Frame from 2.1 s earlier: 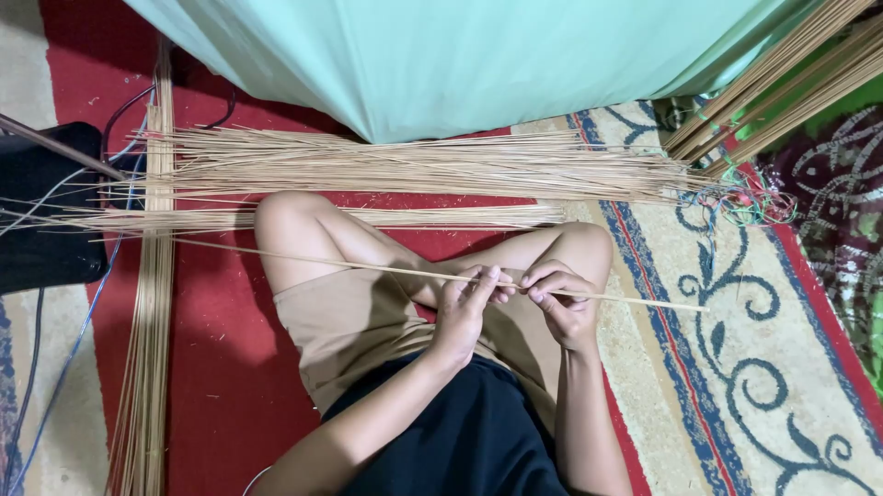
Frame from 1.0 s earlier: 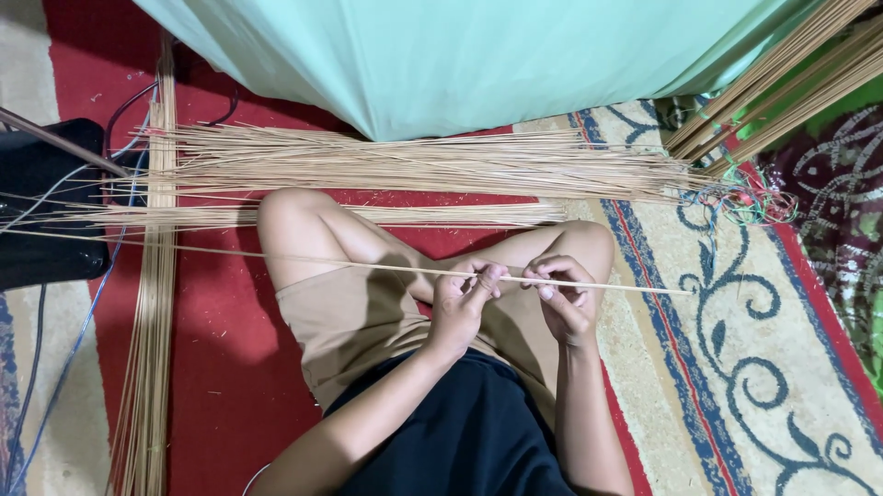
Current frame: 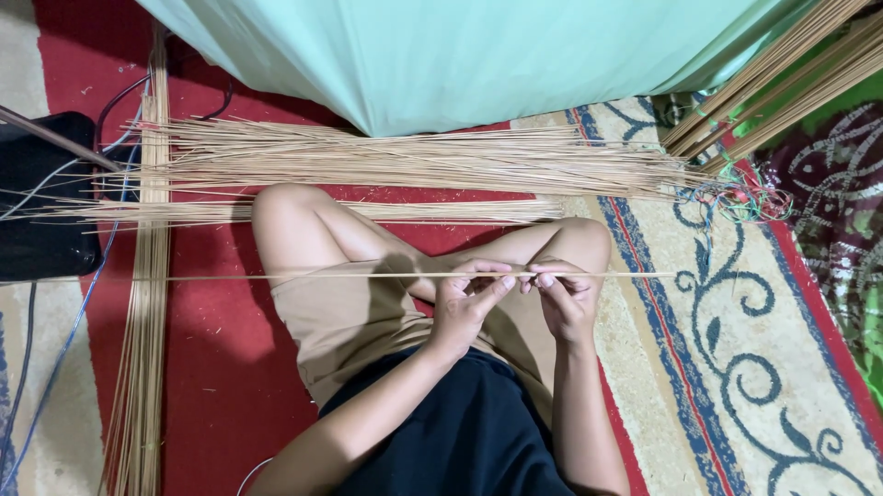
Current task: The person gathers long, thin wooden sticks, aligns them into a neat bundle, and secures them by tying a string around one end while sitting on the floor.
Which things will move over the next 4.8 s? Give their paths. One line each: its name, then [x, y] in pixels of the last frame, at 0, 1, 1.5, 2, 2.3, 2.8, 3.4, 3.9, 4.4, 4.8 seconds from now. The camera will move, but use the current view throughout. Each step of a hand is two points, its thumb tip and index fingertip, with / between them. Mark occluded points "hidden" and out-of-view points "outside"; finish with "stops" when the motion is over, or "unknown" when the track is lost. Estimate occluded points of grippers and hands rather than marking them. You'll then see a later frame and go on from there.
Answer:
single long thin wooden stick: [333, 274] [324, 294] [352, 279] [349, 276] [406, 239] [431, 216] [440, 223] [428, 212] [439, 202] [440, 213]
left hand: [519, 276]/[514, 267] [527, 282]/[523, 282] [493, 261]/[499, 265] [481, 256]/[493, 262] [440, 230]/[452, 240] [411, 195]/[420, 199] [478, 203]/[480, 206] [479, 204]/[477, 201] [445, 196]/[451, 208] [463, 202]/[470, 208]
right hand: [541, 279]/[531, 266] [530, 290]/[522, 279] [576, 265]/[566, 257] [560, 262]/[544, 260] [653, 262]/[638, 257] [620, 249]/[600, 243] [595, 227]/[578, 226] [591, 231]/[572, 226] [607, 231]/[588, 225] [581, 236]/[564, 232]

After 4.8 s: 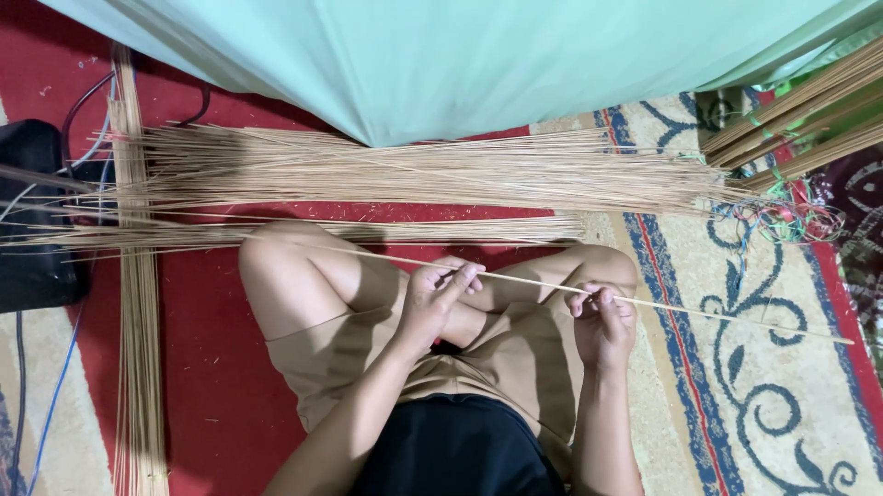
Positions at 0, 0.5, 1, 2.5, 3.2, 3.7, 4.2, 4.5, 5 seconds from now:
single long thin wooden stick: [448, 267] [490, 296] [393, 273] [378, 268] [310, 279] [315, 264] [316, 273] [303, 286] [300, 293]
left hand: [475, 267]/[484, 270] [474, 283]/[482, 296] [438, 265]/[451, 274] [467, 275]/[474, 283] [463, 281]/[474, 302] [452, 266]/[462, 259] [495, 281]/[502, 277] [486, 277]/[495, 273] [487, 285]/[496, 281]
right hand: [607, 294]/[588, 287] [632, 306]/[616, 303] [594, 291]/[577, 288] [566, 280]/[544, 275] [589, 284]/[568, 284] [592, 282]/[579, 281] [572, 286]/[558, 279] [583, 280]/[561, 266] [576, 281]/[564, 273]

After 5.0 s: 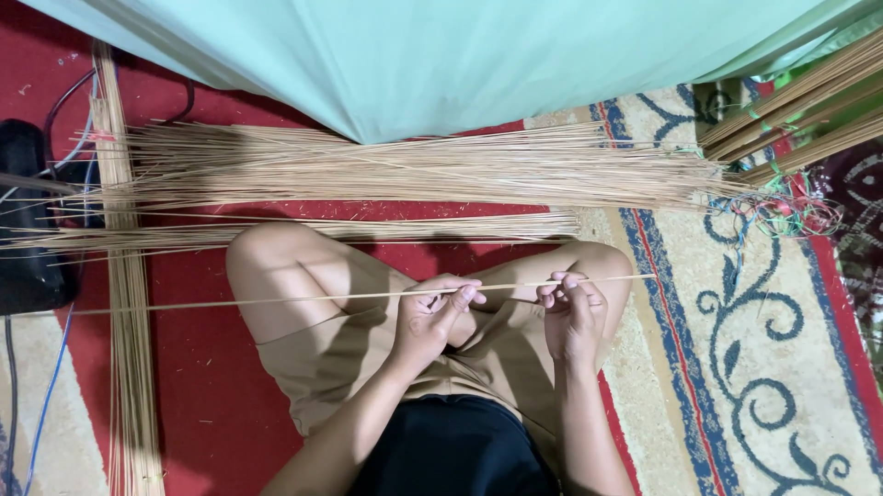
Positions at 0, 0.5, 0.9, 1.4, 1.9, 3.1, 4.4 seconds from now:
single long thin wooden stick: [287, 299] [288, 298] [284, 290] [284, 289] [263, 274] hidden hidden
left hand: [477, 290]/[487, 285] [480, 288]/[489, 284] [477, 284]/[487, 282] [477, 284]/[487, 282] [451, 266]/[461, 264] [414, 236]/[415, 224] [422, 232]/[416, 234]
right hand: [570, 282]/[557, 274] [567, 284]/[556, 276] [585, 282]/[559, 278] [577, 276]/[557, 278] [556, 275]/[534, 289] [513, 231]/[509, 228] [508, 246]/[501, 219]

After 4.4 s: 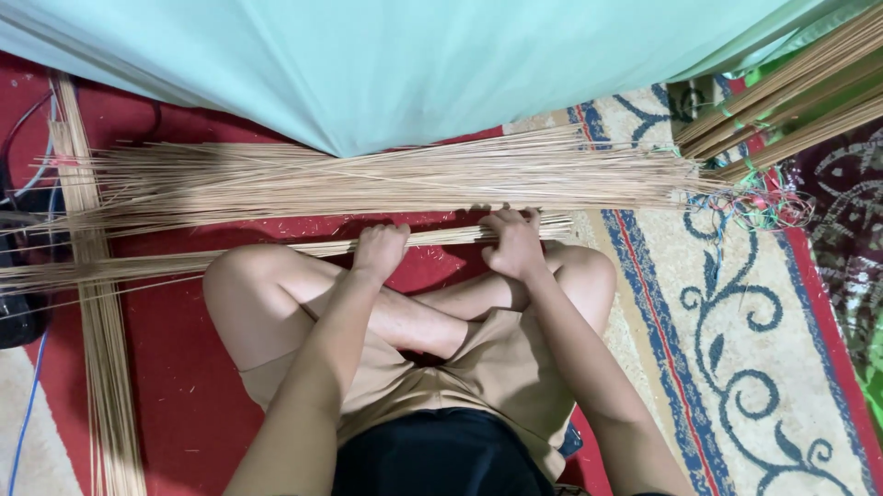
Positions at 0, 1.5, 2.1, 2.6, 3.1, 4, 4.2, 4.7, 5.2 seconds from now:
left hand: [404, 241]/[399, 243] [401, 248]/[410, 236] [400, 247]/[411, 231] [410, 246]/[413, 230] [410, 240]/[410, 243] stops
right hand: [490, 252]/[482, 225] [485, 247]/[481, 233] [487, 248]/[484, 229] [475, 244]/[476, 234] stops

